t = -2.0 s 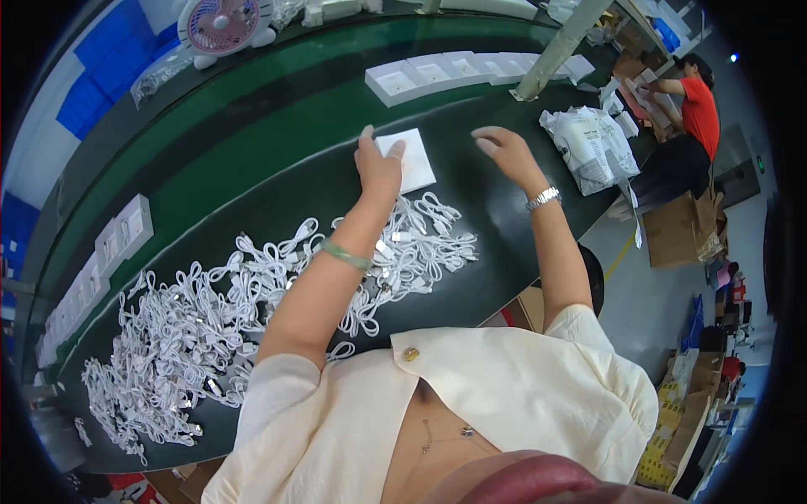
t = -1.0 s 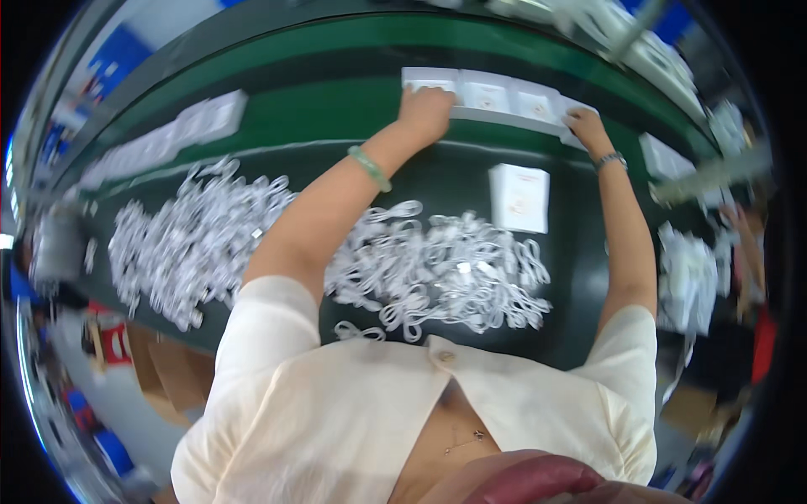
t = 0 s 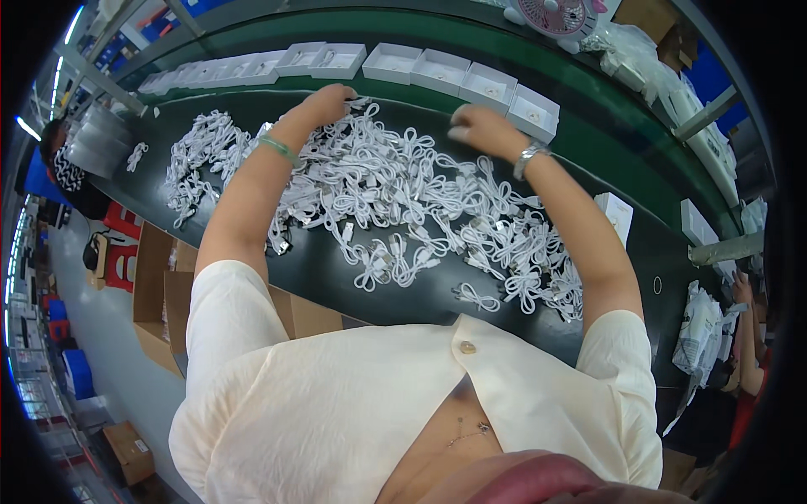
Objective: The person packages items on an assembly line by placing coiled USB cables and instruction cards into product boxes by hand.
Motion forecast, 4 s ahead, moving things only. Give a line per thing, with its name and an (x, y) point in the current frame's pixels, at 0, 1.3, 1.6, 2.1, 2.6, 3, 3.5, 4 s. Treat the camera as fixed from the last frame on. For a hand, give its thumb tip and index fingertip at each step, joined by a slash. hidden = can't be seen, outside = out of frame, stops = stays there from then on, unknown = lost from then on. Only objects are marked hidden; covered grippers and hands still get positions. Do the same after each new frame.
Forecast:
open white box: (391, 63) (365, 58) (355, 64) (342, 62) (271, 58) stops
open white box: (440, 72) (440, 72) (440, 72) (440, 72) (440, 72) (440, 72) (340, 54) (299, 55)
open white box: (488, 87) (488, 87) (488, 87) (488, 87) (488, 87) (488, 87) (394, 65) (353, 60)
open white box: (533, 113) (533, 113) (533, 113) (533, 113) (533, 113) (450, 83) (436, 78) (385, 65)
coiled white USB cable: (357, 103) (352, 62) (343, 62) (326, 61) (310, 61) stops
coiled white USB cable: hidden (400, 59) (378, 41) (378, 41) (378, 41) hidden hidden hidden
coiled white USB cable: hidden hidden hidden (437, 137) (478, 79) (446, 81) (426, 79) (426, 79)
coiled white USB cable: hidden (374, 116) (374, 116) (374, 116) (378, 117) (404, 60) hidden hidden
left hand: (346, 107)/(353, 99) (349, 63)/(349, 63) (337, 60)/(339, 60) (328, 58)/(329, 55) (377, 125)/(366, 120) (409, 65)/(398, 65) (375, 65)/(377, 63) (342, 59)/(341, 59)
right hand: (453, 135)/(459, 127) (418, 51)/(420, 52) (414, 141)/(396, 134) (456, 132)/(458, 132) (480, 80)/(483, 82) (457, 81)/(462, 84) (458, 85)/(470, 82) (404, 74)/(412, 80)

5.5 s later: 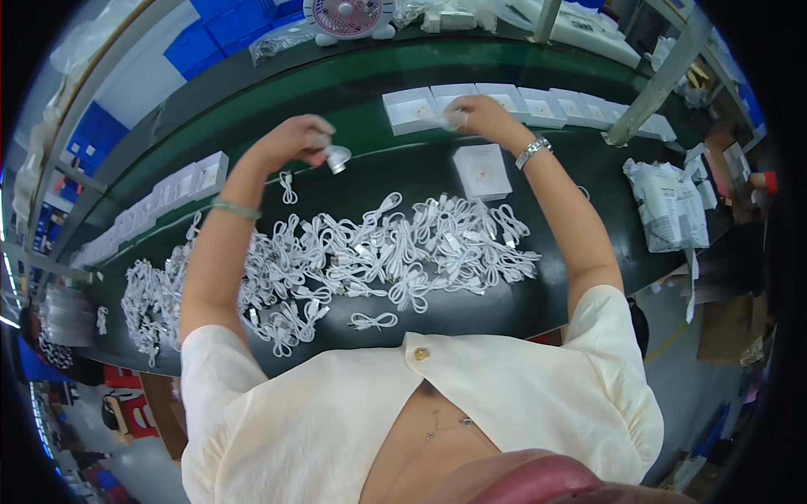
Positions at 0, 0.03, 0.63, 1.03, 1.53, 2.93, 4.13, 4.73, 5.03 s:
open white box: (502, 101) (502, 101) (502, 101) (502, 101) (502, 101) (430, 106) (239, 157) stops
open white box: (542, 107) (542, 107) (542, 107) (542, 107) (542, 107) (470, 104) (250, 145) stops
coiled white USB cable: (335, 156) (347, 145) (386, 106) (366, 112) (366, 112) (366, 112) hidden hidden hidden
coiled white USB cable: (448, 120) (454, 112) (439, 104) (413, 100) (413, 100) (413, 100) hidden hidden hidden
coiled white USB cable: (288, 188) (288, 188) (290, 184) (291, 182) (321, 162) hidden hidden hidden hidden
coiled white USB cable: hidden hidden hidden hidden (434, 204) (461, 110) (248, 154) hidden hidden
coiled white USB cable: hidden hidden hidden hidden hidden hidden hidden (263, 192) (357, 184)
coiled white USB cable: hidden hidden hidden hidden hidden hidden hidden (343, 184) (401, 155)
left hand: (323, 141)/(326, 136) (338, 130)/(342, 126) (386, 105)/(387, 99) (295, 162)/(284, 155) (314, 175)/(307, 173) (407, 110)/(407, 108) (223, 204)/(217, 203) (262, 193)/(259, 185) (356, 186)/(359, 176)
right hand: (446, 121)/(444, 123) (452, 108)/(450, 111) (447, 106)/(446, 105) (449, 219)/(426, 211) (442, 217)/(434, 210) (456, 114)/(461, 114) (276, 189)/(271, 185) (360, 189)/(362, 187) (412, 158)/(416, 152)

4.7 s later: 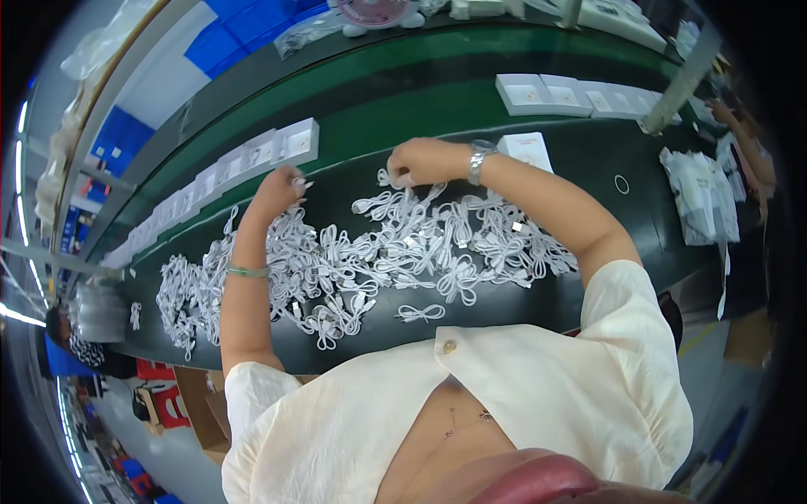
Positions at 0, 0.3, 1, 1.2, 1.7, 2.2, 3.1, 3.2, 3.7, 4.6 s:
open white box: (520, 93) (520, 93) (520, 93) (520, 93) (500, 90) (485, 81) (424, 86) (404, 93) (251, 170) (201, 193)
open white box: (564, 94) (564, 94) (564, 94) (564, 94) (564, 94) (542, 81) (471, 90) (451, 90) (290, 151) (244, 174)
open white box: (598, 98) (598, 98) (598, 98) (598, 98) (598, 98) (575, 84) (522, 104) (495, 97) (331, 133) (282, 154)
open white box: hidden (614, 89) (614, 89) (614, 89) (614, 89) (614, 89) (559, 99) (538, 95) (370, 118) (308, 143)
open white box: hidden hidden (630, 92) (630, 92) (630, 92) (630, 92) (591, 99) (572, 94) (423, 104) (372, 117)
open white box: hidden hidden hidden hidden hidden (644, 99) (618, 97) (600, 92) (476, 95) (408, 105)
coiled white USB cable: (301, 186) (401, 178) (490, 82) (500, 85) (451, 89) (398, 97) (398, 97) (398, 97) hidden hidden
coiled white USB cable: (386, 178) (439, 149) (546, 95) (538, 92) (526, 89) (437, 101) (222, 184) stops
left hand: (301, 187)/(297, 180) (398, 179)/(401, 168) (483, 93)/(476, 79) (490, 88)/(485, 77) (462, 89)/(461, 84) (505, 112)/(504, 106) (442, 124)/(439, 119) (428, 122)/(424, 117) (279, 169)/(283, 165) (280, 203)/(278, 198)
right hand: (402, 182)/(404, 180) (454, 150)/(458, 144) (541, 97)/(538, 93) (539, 100)/(537, 94) (528, 91)/(527, 91) (560, 101)/(558, 100) (611, 102)/(617, 100) (594, 98)/(598, 94) (469, 96)/(470, 92) (376, 186)/(373, 173)

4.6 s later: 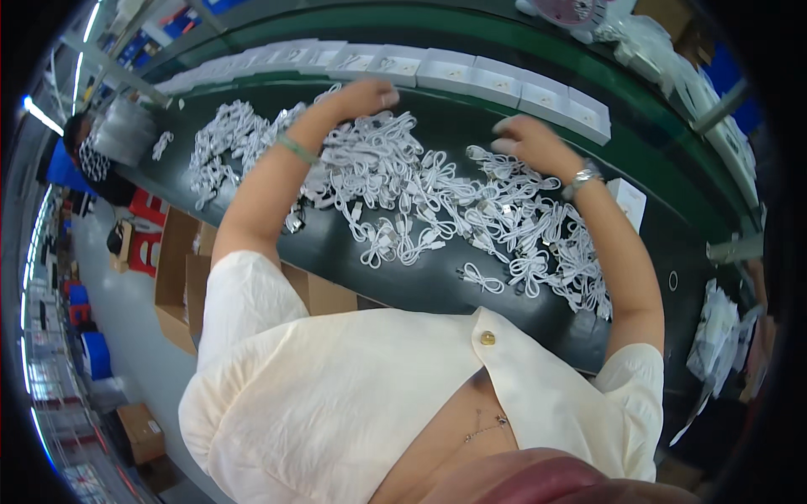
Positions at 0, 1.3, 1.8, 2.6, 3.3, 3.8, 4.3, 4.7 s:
open white box: (446, 71) (446, 71) (412, 64) (392, 57) hidden hidden hidden hidden
open white box: (543, 97) (543, 97) (543, 97) (543, 97) (487, 64) (474, 60) stops
stack of white instruction cards: (627, 203) (627, 203) (627, 203) (627, 203) (627, 203) (627, 203) (652, 218) (663, 200)
coiled white USB cable: hidden (415, 67) (403, 63) (385, 57) hidden hidden hidden hidden
coiled white USB cable: (485, 156) (452, 72) (438, 72) hidden hidden hidden hidden hidden
coiled white USB cable: hidden (427, 126) (427, 126) (452, 82) hidden hidden hidden hidden
coiled white USB cable: hidden (497, 182) (486, 171) (515, 84) (539, 74) (539, 74) (539, 74) hidden
left hand: (394, 104)/(392, 99) (425, 71)/(419, 77) (396, 59)/(393, 53) (460, 77)/(448, 74) (477, 75)/(472, 70) (535, 153)/(527, 147) (589, 179)/(586, 178) (662, 179)/(664, 196)
right hand: (500, 146)/(500, 133) (453, 69)/(462, 68) (485, 173)/(493, 164) (518, 87)/(521, 93) (627, 156)/(631, 158) (638, 223)/(637, 222) (653, 228)/(649, 227) (661, 207)/(657, 203)

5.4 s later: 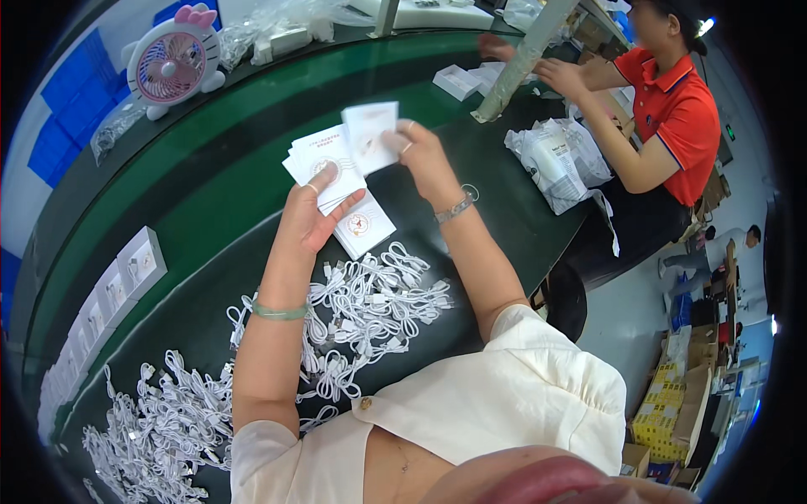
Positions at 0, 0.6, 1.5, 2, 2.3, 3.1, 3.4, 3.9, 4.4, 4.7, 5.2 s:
open white box: (455, 82) (455, 82) (455, 82) (455, 82) (455, 82) (455, 82) (455, 82) (455, 82) (241, 143) (214, 187) (193, 211)
open white box: hidden (465, 93) (465, 93) (465, 93) (465, 93) (465, 93) (465, 93) (401, 99) (307, 133) (264, 169) (159, 257)
open white box: hidden hidden hidden hidden (470, 76) (470, 76) (468, 79) (433, 91) (353, 111) (312, 138) (201, 217)
stack of white instruction cards: (324, 166) (330, 176) (335, 171) (354, 212) stops
white instruction card: (372, 136) (398, 152) hidden hidden hidden hidden hidden hidden hidden hidden hidden
left hand: (332, 166)/(339, 159) (327, 163)/(342, 155) (322, 157)/(342, 157) (212, 132)/(224, 104) unknown
right hand: (386, 138)/(381, 134) (411, 150)/(411, 140) (345, 167)/(343, 157) (371, 199)/(369, 177) (377, 183)/(374, 168) (415, 116)/(413, 108) (442, 81)/(461, 82) (424, 98)/(423, 93) (337, 119)/(337, 114) (295, 149)/(296, 136) (290, 295)/(277, 292)

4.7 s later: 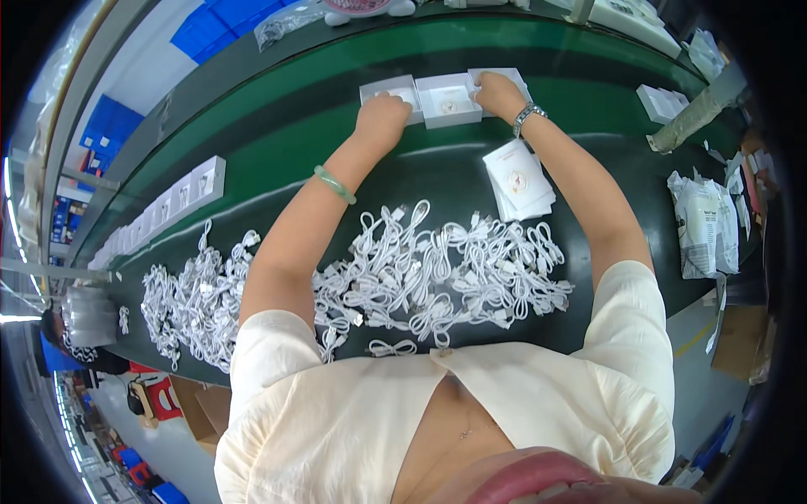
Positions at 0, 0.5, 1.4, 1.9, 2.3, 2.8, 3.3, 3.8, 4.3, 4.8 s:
open white box: (390, 98) (358, 113) (358, 113) (358, 113) (325, 126) (267, 151) stops
open white box: (448, 100) (323, 136) stops
open white box: (501, 91) (385, 114) stops
coiled white USB cable: hidden (391, 229) (388, 109) (358, 120) (319, 136) (319, 136) (319, 136) (319, 136) hidden hidden
coiled white USB cable: hidden hidden (311, 210) (293, 194) (276, 179) (255, 159) (255, 159) (255, 159) hidden hidden
coiled white USB cable: hidden hidden hidden (395, 226) (401, 206) (402, 204) (404, 108) (377, 109) hidden hidden
left hand: (395, 115)/(398, 115) (382, 219)/(363, 214) (351, 200)/(335, 185) (336, 105)/(331, 101) (322, 125)/(319, 120) (366, 193)/(355, 185) (375, 227)/(364, 224) (381, 217)/(370, 216) (364, 108)/(354, 104) (353, 109)/(349, 102)
right hand: (475, 94)/(479, 84) (428, 225)/(416, 216) (393, 107)/(398, 106) (406, 227)/(387, 217) (417, 205)/(422, 193) (422, 201)/(418, 188) (404, 110)/(414, 106) (390, 102)/(396, 102) (421, 256)/(414, 236) (414, 263)/(407, 246)

